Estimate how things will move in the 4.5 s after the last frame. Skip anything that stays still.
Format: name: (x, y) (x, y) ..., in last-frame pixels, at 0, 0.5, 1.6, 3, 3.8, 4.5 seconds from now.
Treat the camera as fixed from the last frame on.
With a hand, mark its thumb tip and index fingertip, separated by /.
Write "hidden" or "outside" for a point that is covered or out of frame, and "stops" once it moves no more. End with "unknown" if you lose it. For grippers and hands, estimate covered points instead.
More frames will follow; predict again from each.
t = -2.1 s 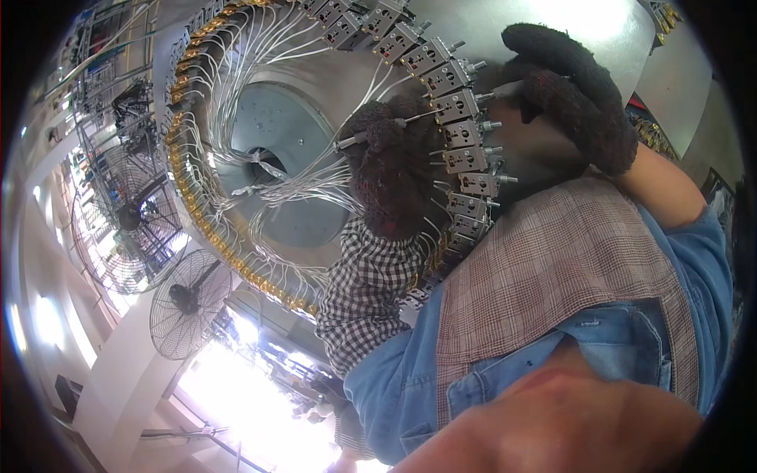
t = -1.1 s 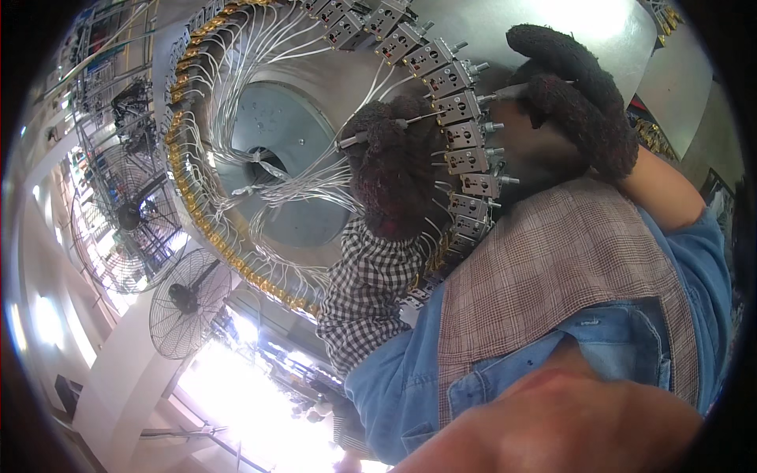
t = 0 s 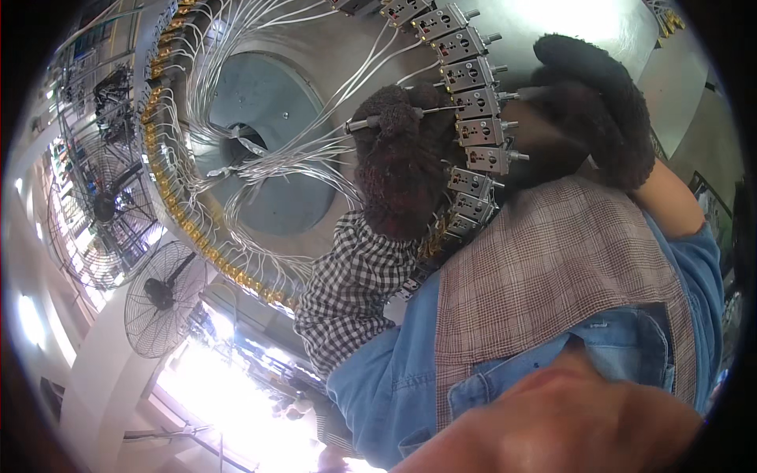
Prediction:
left hand: (400, 119)/(415, 98) (404, 104)/(423, 93) (390, 107)/(429, 98) (372, 113)/(417, 98) (391, 107)/(418, 93) (378, 109)/(427, 96)
right hand: (567, 109)/(550, 60) (566, 98)/(553, 45) (575, 102)/(554, 48) (565, 99)/(546, 55) (565, 99)/(551, 45) (574, 94)/(546, 43)

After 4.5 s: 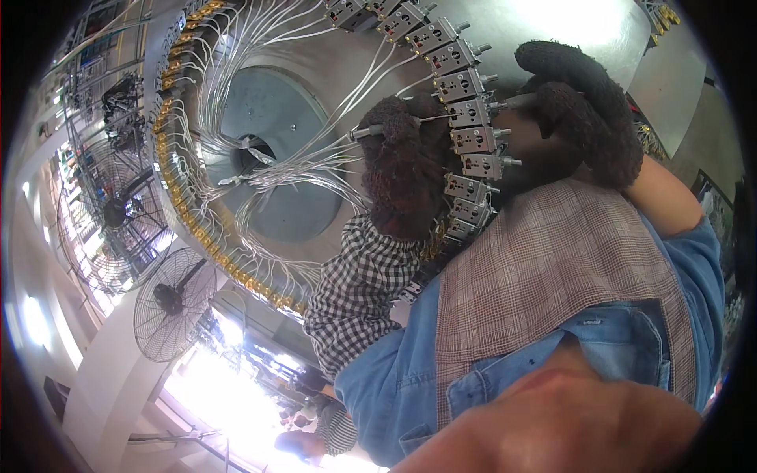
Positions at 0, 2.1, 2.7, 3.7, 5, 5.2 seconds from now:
left hand: (376, 123)/(421, 108) (397, 32)/(393, 19) (389, 29)/(381, 17) (336, 69)/(323, 53) (322, 205)/(294, 187) (304, 221)/(299, 211)
right hand: (558, 99)/(531, 51) (489, 61)/(451, 34) (464, 63)/(430, 34) (455, 67)/(418, 39) (462, 53)/(436, 12) (459, 24)/(430, 8)

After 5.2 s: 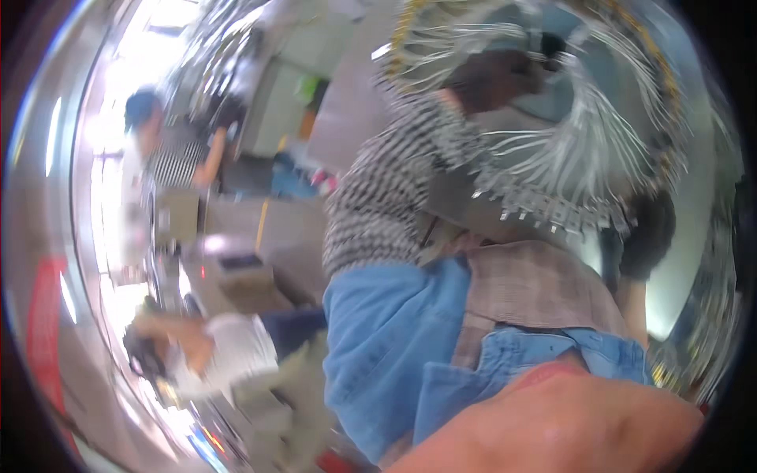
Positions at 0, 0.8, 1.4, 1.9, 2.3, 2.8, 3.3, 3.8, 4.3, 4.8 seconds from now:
thin screwdriver with gray handle: hidden hidden hidden hidden hidden hidden hidden (598, 74) (641, 124) (638, 125)
gray-handled adjusting driver: hidden hidden hidden hidden hidden hidden hidden hidden (684, 206) (668, 202)
left hand: (538, 89)/(529, 83) (573, 116)/(589, 123) (498, 31)/(513, 35) (502, 47)/(509, 49) (507, 58)/(506, 57) (500, 57)/(502, 54) (511, 56)/(507, 56) (594, 87)/(599, 90) (646, 126)/(649, 130) (636, 120)/(643, 119)
right hand: (656, 210)/(659, 195) (668, 204)/(670, 189) (690, 174)/(687, 161) (694, 169)/(691, 161) (684, 156)/(683, 147) (706, 204)/(708, 199) (694, 231)/(696, 227) (680, 215)/(692, 218) (688, 216)/(693, 215) (681, 209)/(682, 200)

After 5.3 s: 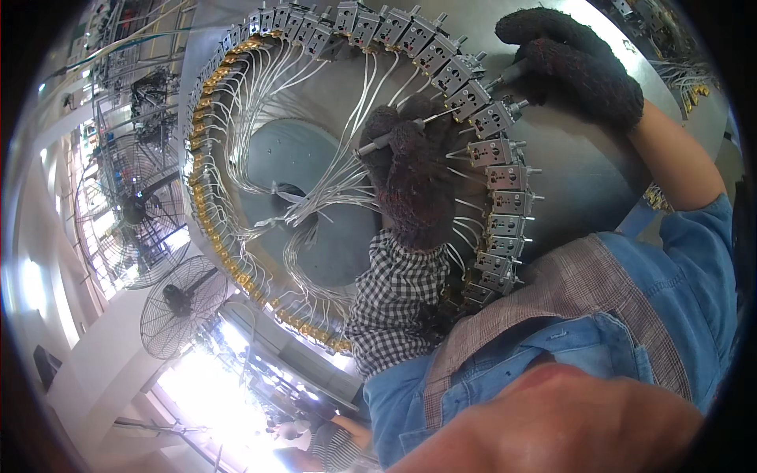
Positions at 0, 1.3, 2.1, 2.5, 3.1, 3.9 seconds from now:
right hand: (532, 51)/(506, 32) (524, 71)/(516, 41) (517, 21)/(496, 28) (522, 36)/(499, 21) (517, 31)/(499, 30) (513, 31)/(497, 36)

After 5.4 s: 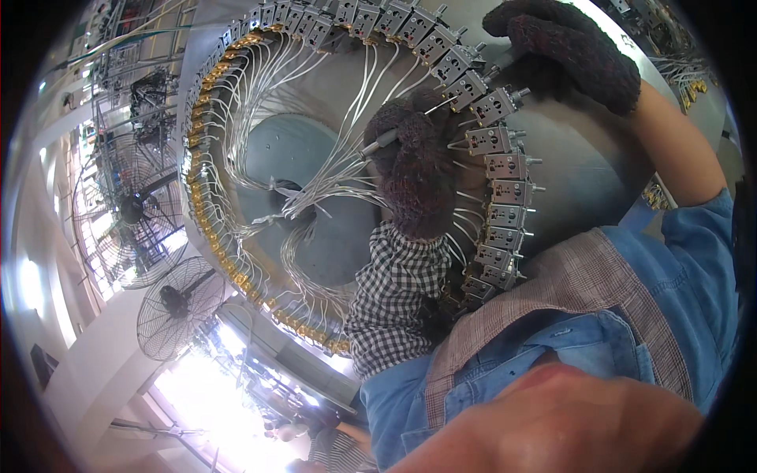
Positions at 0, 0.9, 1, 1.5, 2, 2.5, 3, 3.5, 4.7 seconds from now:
thin screwdriver with gray handle: (406, 127) (407, 126) (405, 127) (404, 126) (407, 125) (403, 127) (411, 138) (423, 140) (424, 135)
gray-handled adjusting driver: (507, 58) (506, 59) (506, 59) (508, 57) (511, 56) (508, 56) (529, 61) (542, 77) (539, 76)
left hand: (411, 128)/(402, 104) (412, 130)/(398, 104) (411, 129)/(396, 104) (407, 135)/(394, 102) (401, 126)/(399, 103) (408, 128)/(395, 100) (406, 140)/(403, 111) (426, 132)/(434, 117) (423, 131)/(428, 109)
right hand: (515, 28)/(499, 30) (515, 23)/(495, 18) (513, 24)/(495, 24) (520, 28)/(496, 23) (509, 19)/(499, 25) (511, 23)/(500, 29) (555, 38)/(533, 16) (559, 63)/(537, 32) (544, 47)/(534, 47)

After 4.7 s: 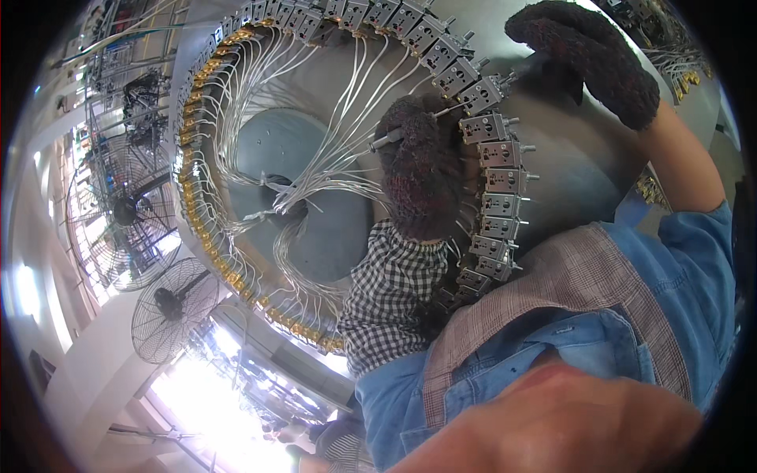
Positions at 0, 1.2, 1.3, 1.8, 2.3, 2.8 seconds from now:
right hand: (533, 36)/(523, 37) (543, 40)/(520, 26) (539, 38)/(518, 22) (531, 33)/(517, 29) (536, 34)/(522, 29) (541, 43)/(515, 15)

